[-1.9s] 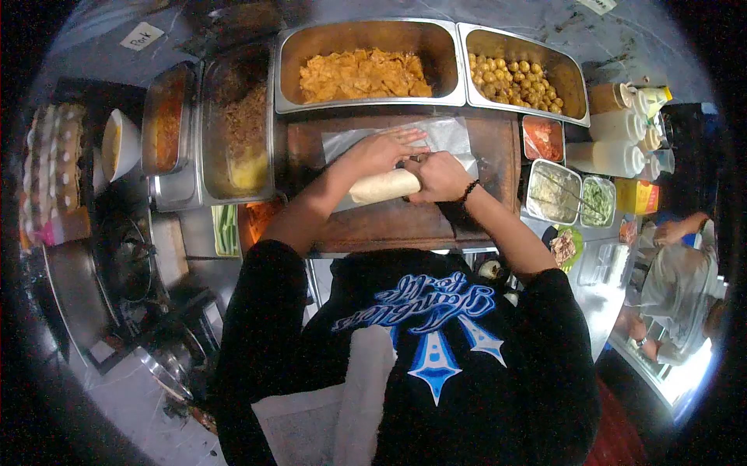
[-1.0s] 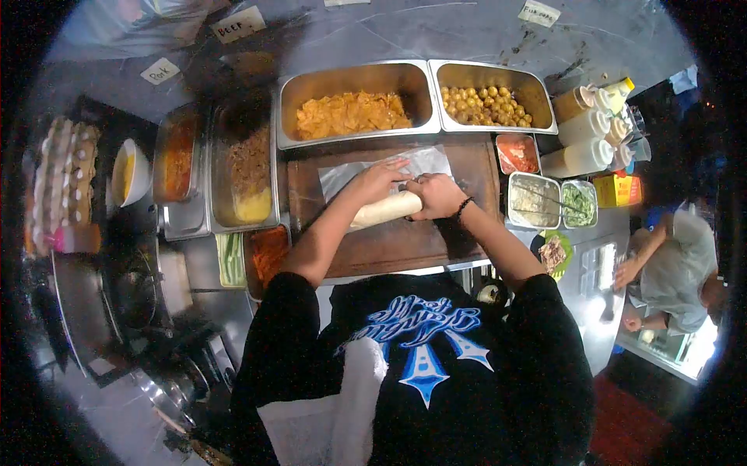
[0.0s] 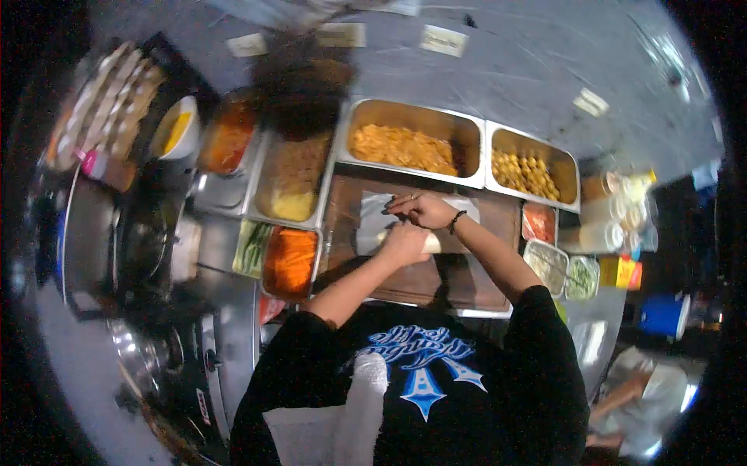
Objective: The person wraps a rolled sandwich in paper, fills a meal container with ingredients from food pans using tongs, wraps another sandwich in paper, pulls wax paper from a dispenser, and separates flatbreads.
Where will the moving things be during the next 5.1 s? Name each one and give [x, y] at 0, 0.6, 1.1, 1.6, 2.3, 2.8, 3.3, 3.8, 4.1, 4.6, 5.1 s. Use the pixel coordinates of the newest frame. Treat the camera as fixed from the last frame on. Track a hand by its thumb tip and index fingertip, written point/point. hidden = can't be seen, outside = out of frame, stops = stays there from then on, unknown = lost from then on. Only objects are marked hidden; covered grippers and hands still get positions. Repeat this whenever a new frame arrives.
rolled sandwich in wax paper: [409, 241] [408, 242] [413, 243] [409, 239] [428, 245] [429, 242] [426, 246] [453, 251] [465, 255] [425, 237] [425, 237]
clear plastic meal container with rice: [587, 341] [587, 341] [587, 341] [587, 341] [587, 341] [587, 341] [587, 341] [587, 341] [587, 344] [587, 342] [503, 359]
left hand: [424, 255]/[420, 239] [432, 251]/[429, 231] [435, 256]/[436, 240] [425, 259]/[425, 238] [410, 262]/[408, 234] [408, 260]/[400, 241] [402, 260]/[399, 242] [428, 266]/[430, 240] [440, 268]/[438, 242] [493, 334]/[497, 316] [488, 323]/[499, 313]
right hand: [408, 217]/[390, 212] [389, 216]/[371, 216] [392, 213]/[374, 213] [390, 220]/[370, 217] [426, 244]/[428, 234] [428, 254]/[431, 235] [432, 258]/[434, 233] [459, 250]/[469, 234] [583, 357]/[580, 366] [584, 361]/[582, 364] [508, 328]/[496, 322]

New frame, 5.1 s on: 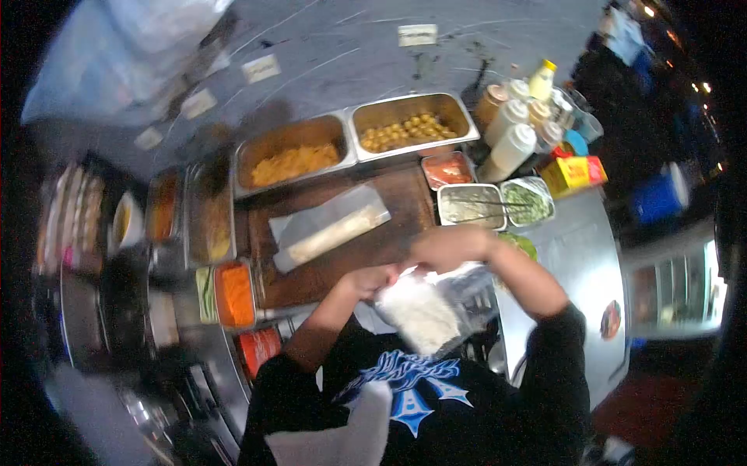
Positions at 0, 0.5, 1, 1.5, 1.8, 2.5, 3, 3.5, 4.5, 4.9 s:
clear plastic meal container with rice: [438, 309] [326, 274] [340, 224] [351, 207] [370, 187] [355, 199] [375, 187] [347, 214] [303, 211] [274, 228]
metal tongs: [487, 207] [485, 209] [484, 129] [432, 118] [424, 117] [416, 129] [374, 156] [409, 130] [275, 200] [335, 128]
left hand: [399, 278]/[423, 267] [276, 270]/[311, 262] [289, 231]/[320, 229] [301, 211]/[331, 204] [331, 197]/[350, 192] [306, 215]/[335, 202] [332, 205]/[350, 195] [299, 229]/[322, 212] [261, 232]/[278, 219] [233, 248]/[250, 231]
right hand: [419, 274]/[405, 273] [506, 215]/[507, 203] [506, 148]/[516, 146] [441, 128]/[443, 133] [447, 130]/[454, 130] [417, 126]/[431, 125] [400, 153]/[407, 149] [425, 123]/[431, 123] [292, 206]/[294, 196] [347, 132]/[361, 126]

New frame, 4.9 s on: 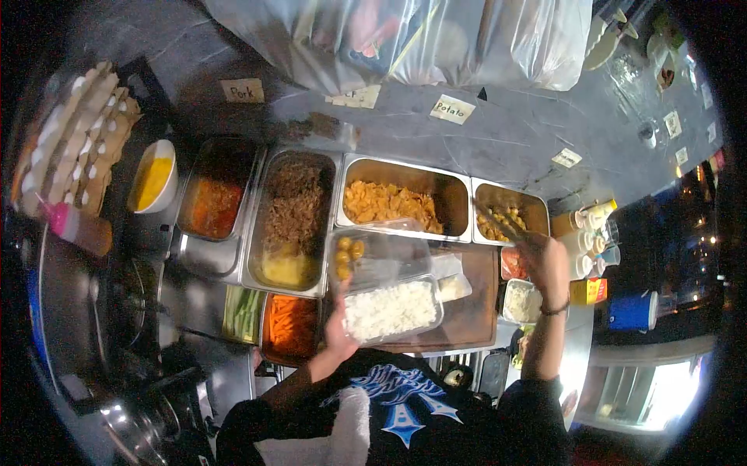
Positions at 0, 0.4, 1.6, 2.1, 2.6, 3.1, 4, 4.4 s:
clear plastic meal container with rice: [385, 284] [318, 279] [413, 240] [404, 256] [417, 262] [411, 268] [387, 289] [399, 276]
metal tongs: [504, 227] [422, 217] [428, 236] [456, 248] [462, 245] [448, 264] [435, 192] [443, 244]
left hand: [337, 296]/[351, 276] [279, 315]/[289, 286] [389, 275]/[389, 251] [380, 290]/[377, 267] [383, 291]/[388, 274] [381, 293]/[382, 278] [352, 317]/[363, 299] [365, 305]/[373, 286]
right hand: [521, 244]/[528, 240] [429, 219]/[441, 219] [461, 247]/[461, 237] [487, 260]/[487, 250] [498, 263]/[491, 243] [483, 264]/[476, 253] [461, 202]/[461, 198] [487, 243]/[482, 234]

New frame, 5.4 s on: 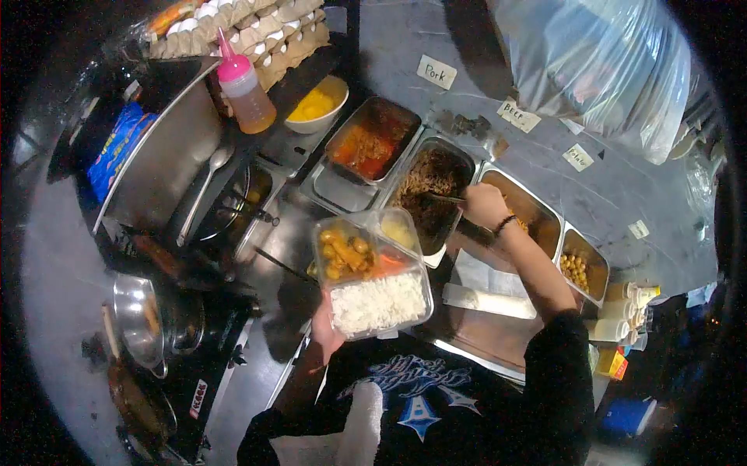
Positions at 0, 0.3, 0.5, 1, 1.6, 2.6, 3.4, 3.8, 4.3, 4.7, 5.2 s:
clear plastic meal container with rice: [372, 274] [343, 223] [352, 198] [383, 202] [336, 205] [371, 189] [389, 204] [408, 204] [449, 230] [483, 267] [532, 412]
metal tongs: [448, 198] [480, 184] [506, 173] [501, 214] [476, 184] [523, 169] [477, 222] [473, 223] [566, 236] [548, 239] hidden
left hand: [323, 289]/[344, 276] [301, 249]/[328, 234] [313, 224]/[336, 209] [332, 211]/[365, 203] [289, 225]/[315, 211] [323, 201]/[349, 192] [335, 208]/[366, 201] [356, 207]/[386, 203] [388, 230]/[414, 226] [461, 250]/[468, 248] [525, 374]/[516, 386]
right hand: [467, 205]/[471, 202] [505, 193]/[507, 190] [532, 188]/[534, 187] [532, 224]/[527, 197] [490, 192]/[496, 186] [554, 177]/[555, 166] [518, 220]/[513, 201] [521, 224]/[518, 205] [578, 266]/[584, 260] [570, 276]/[574, 273] [520, 428]/[521, 422]

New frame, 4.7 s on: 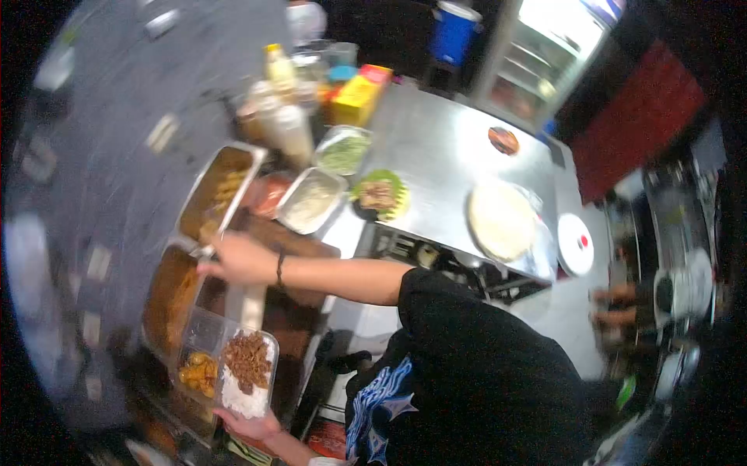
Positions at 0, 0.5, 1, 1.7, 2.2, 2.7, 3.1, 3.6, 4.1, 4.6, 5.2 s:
rolled sandwich in wax paper: [252, 312] [252, 312] [252, 312] [252, 312] [273, 324] [275, 322] [273, 316] [291, 318] stops
clear plastic meal container with rice: [228, 363] [404, 267] [532, 199] [541, 176] [541, 176] hidden hidden hidden hidden hidden hidden
left hand: [210, 409]/[215, 381] [355, 272]/[378, 267] [419, 267]/[412, 258] [296, 336]/[272, 333] [262, 310]/[259, 295] [266, 310]/[268, 298] [295, 320]/[269, 317] [304, 331]/[289, 327] [305, 337]/[280, 325] [305, 340]/[281, 324] [312, 324]/[279, 316]
right hand: [206, 270]/[213, 243] [442, 246]/[436, 239] [551, 207]/[548, 204] [450, 167]/[451, 153] [293, 305]/[263, 295] [289, 309]/[269, 297] [289, 306]/[267, 299] [306, 310]/[287, 298] [312, 310]/[284, 295] [318, 308]/[284, 295] [307, 317]/[279, 297]

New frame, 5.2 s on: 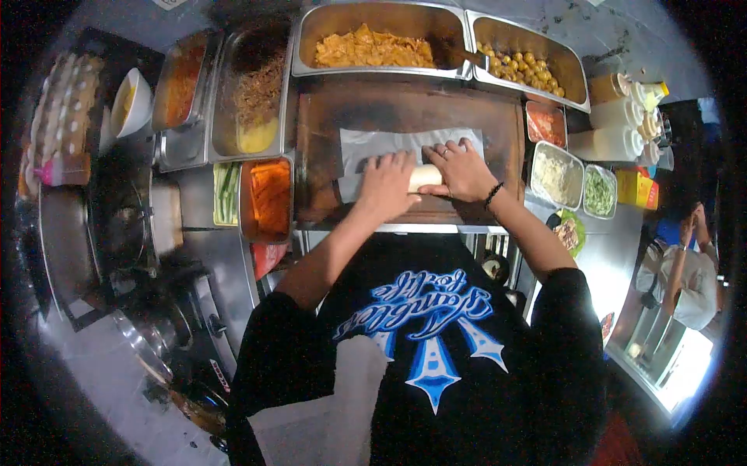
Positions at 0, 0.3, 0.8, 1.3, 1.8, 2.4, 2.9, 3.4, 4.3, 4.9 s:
left hand: [413, 197]/[407, 155] [422, 194]/[412, 161] [370, 219]/[358, 202] [381, 202]/[359, 189] [386, 200]/[359, 184] [380, 197]/[365, 176] [376, 201]/[347, 174] [415, 199]/[408, 154] [463, 179]/[480, 154] [475, 188]/[482, 156]
right hand: [423, 193]/[429, 147] [436, 193]/[436, 161] [384, 198]/[368, 171] [373, 193]/[357, 175] [377, 193]/[364, 177] [375, 190]/[367, 176] [371, 185]/[369, 179] [469, 173]/[475, 155] [475, 180]/[480, 176] [485, 180]/[485, 176]

